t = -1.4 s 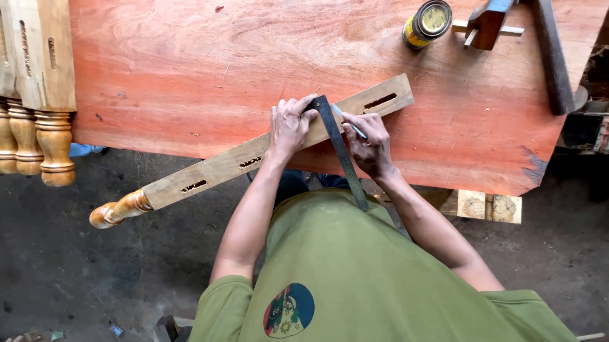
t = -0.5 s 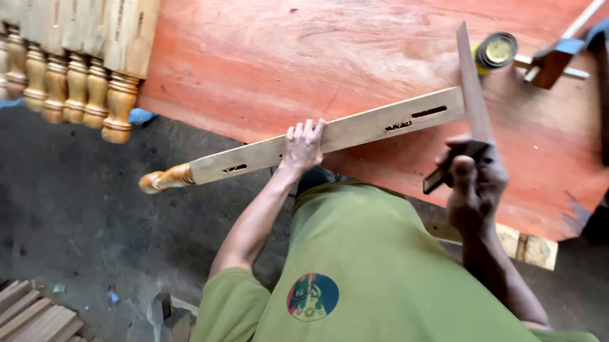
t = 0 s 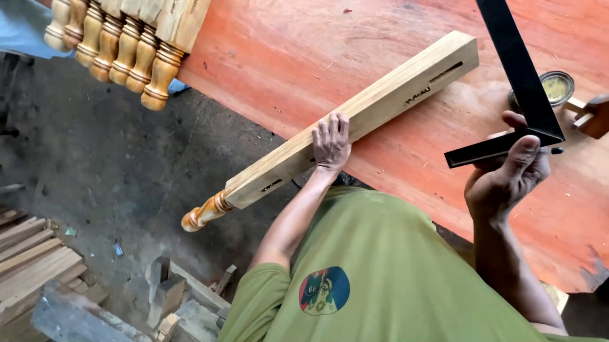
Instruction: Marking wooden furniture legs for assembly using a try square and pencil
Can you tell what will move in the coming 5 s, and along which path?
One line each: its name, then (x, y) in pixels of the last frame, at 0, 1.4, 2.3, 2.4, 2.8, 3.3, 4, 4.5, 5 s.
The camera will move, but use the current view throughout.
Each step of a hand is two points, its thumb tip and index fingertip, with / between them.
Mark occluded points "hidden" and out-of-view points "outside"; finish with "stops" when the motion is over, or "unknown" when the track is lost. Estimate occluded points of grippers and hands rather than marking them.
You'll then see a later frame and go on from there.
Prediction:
wooden furniture leg with turned foot: (338, 128) (348, 139) (351, 126) (350, 131) (355, 136) (355, 136) (356, 136) (355, 136) (346, 141)
black metal try square: (525, 81) (462, 73) (467, 78) (454, 82) (407, 85) (389, 83) stops
slim silver marking pen: (552, 151) (478, 154) (468, 158) (455, 160) (423, 154) (413, 145) (420, 138) (420, 137) (467, 107)
left hand: (337, 127)/(338, 114) (380, 145)/(376, 115) (374, 136)/(371, 102) (376, 138)/(374, 104) (380, 144)/(381, 114) (398, 151)/(411, 114) (396, 143)/(411, 114) stops
right hand: (536, 141)/(509, 120) (477, 126)/(481, 133) (473, 131)/(474, 130) (460, 132)/(463, 130) (421, 129)/(420, 127) (403, 131)/(403, 129) (407, 125)/(406, 127) (406, 126)/(404, 128) (456, 105)/(443, 109)

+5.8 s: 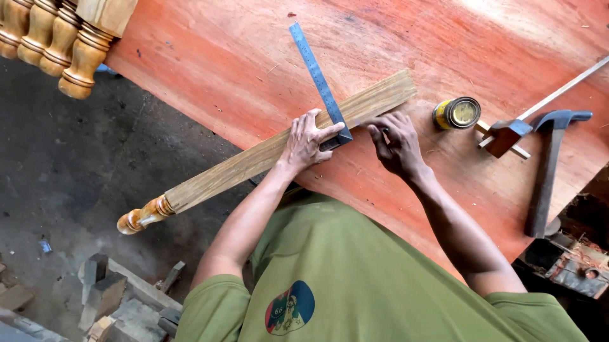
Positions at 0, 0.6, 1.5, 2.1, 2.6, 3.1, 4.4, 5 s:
wooden furniture leg with turned foot: (276, 152) (274, 151) (263, 124) (262, 103) (253, 96) (248, 114) (308, 80) (322, 39)
black metal try square: (325, 95) (325, 94) (417, 174) (421, 199) (430, 207) (437, 201) stops
slim silver marking pen: (383, 131) (367, 149) (400, 209) (419, 243) (433, 253) (470, 160) (449, 214) (449, 214)
wooden marking gauge: (505, 139) (505, 139) (505, 139) (505, 139) (505, 139) (505, 139) (514, 128) outside
left hand: (329, 153)/(341, 125) (330, 154)/(341, 125) (279, 115)/(276, 97) (244, 124)/(242, 88) (242, 124)/(231, 85) (239, 135)/(233, 101) (324, 87)/(299, 51) (336, 48)/(317, 14)
right hand: (370, 126)/(364, 124) (361, 140)/(365, 143) (415, 210)/(409, 212) (414, 228)/(420, 235) (428, 238)/(432, 242) (439, 147)/(482, 141) (508, 145)/(500, 131) outside

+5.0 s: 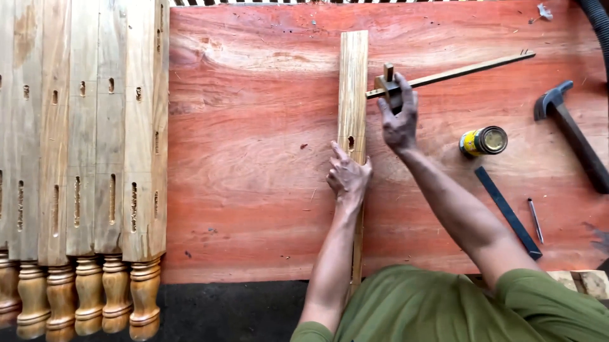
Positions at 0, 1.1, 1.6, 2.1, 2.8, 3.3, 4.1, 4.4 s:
wooden marking gauge: (392, 88) (374, 77) (371, 106) (370, 55) (370, 52) (370, 39) (369, 58) (368, 13)
right hand: (379, 99)/(397, 74) (368, 72)/(370, 54) (365, 106)/(372, 85) (365, 50)/(366, 33) (365, 43)/(364, 27) (365, 32)/(367, 15) (365, 53)/(369, 31) (365, 8)/outside

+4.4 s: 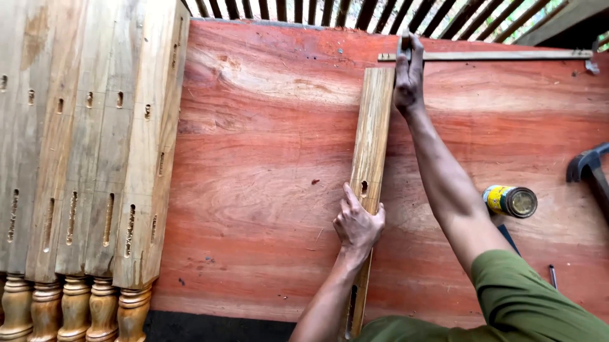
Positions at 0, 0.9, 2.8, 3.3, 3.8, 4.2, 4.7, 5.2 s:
wooden furniture leg with turned foot: (364, 197) (364, 195) outside hidden hidden outside outside outside
wooden marking gauge: (405, 55) (396, 126) hidden hidden hidden hidden outside hidden
left hand: (380, 205)/(341, 183) (379, 208)/(345, 184) outside unknown
right hand: (403, 52)/(407, 31) (390, 126)/(399, 105) unknown

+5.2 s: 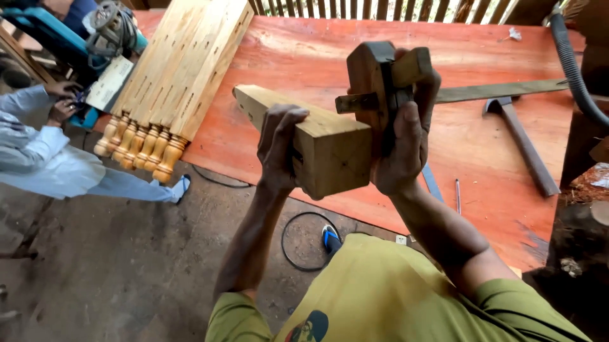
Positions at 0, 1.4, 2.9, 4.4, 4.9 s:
wooden furniture leg with turned foot: (304, 128) (303, 130) (286, 127) (297, 134) (303, 134)
wooden marking gauge: (381, 98) (348, 181) (300, 157) (346, 200) (480, 182)
left hand: (315, 182)/(303, 112) (294, 102)/(307, 107) (291, 170)/(306, 169) (298, 180)/(308, 178) (332, 192)/(310, 196)
right hand: (408, 105)/(406, 64) (335, 217)/(383, 182) (319, 162)/(318, 150) (355, 209)/(356, 193) (465, 191)/(482, 182)

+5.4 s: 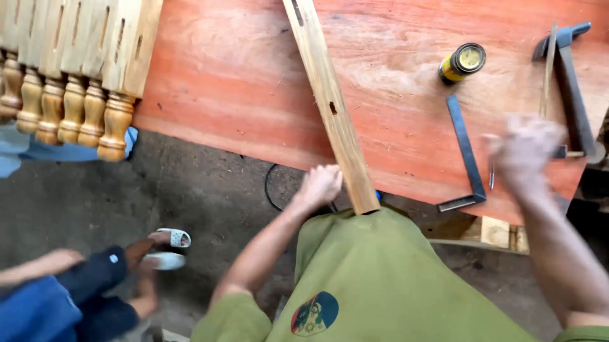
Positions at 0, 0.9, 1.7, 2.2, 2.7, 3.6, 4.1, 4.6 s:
wooden furniture leg with turned foot: (325, 87) (323, 105) (329, 113) (326, 112) (327, 119) (312, 106) stops
black metal try square: (467, 157) (474, 141) (470, 154) (499, 174) (496, 142) stops
slim silver marking pen: (492, 176) (492, 176) (492, 176) (510, 194) (514, 156) (435, 168) (417, 158) (410, 154)
small yellow tin can: (462, 63) (462, 63) (462, 63) (462, 63) (462, 63) (410, 160) (392, 157) (388, 156)
left hand: (340, 174)/(337, 178) (306, 115)/(324, 89) (310, 124)/(315, 98) (313, 125)/(325, 95) (304, 128)/(324, 104) (412, 175)/(397, 146) (394, 171)/(379, 150) (394, 166)/(379, 141)
right hand: (482, 138)/(509, 126) (471, 147)/(476, 142) (471, 177)/(486, 185) (491, 188)/(497, 190) (504, 156)/(520, 151) (407, 176)/(431, 145) (402, 163)/(403, 146) (401, 160)/(401, 147)

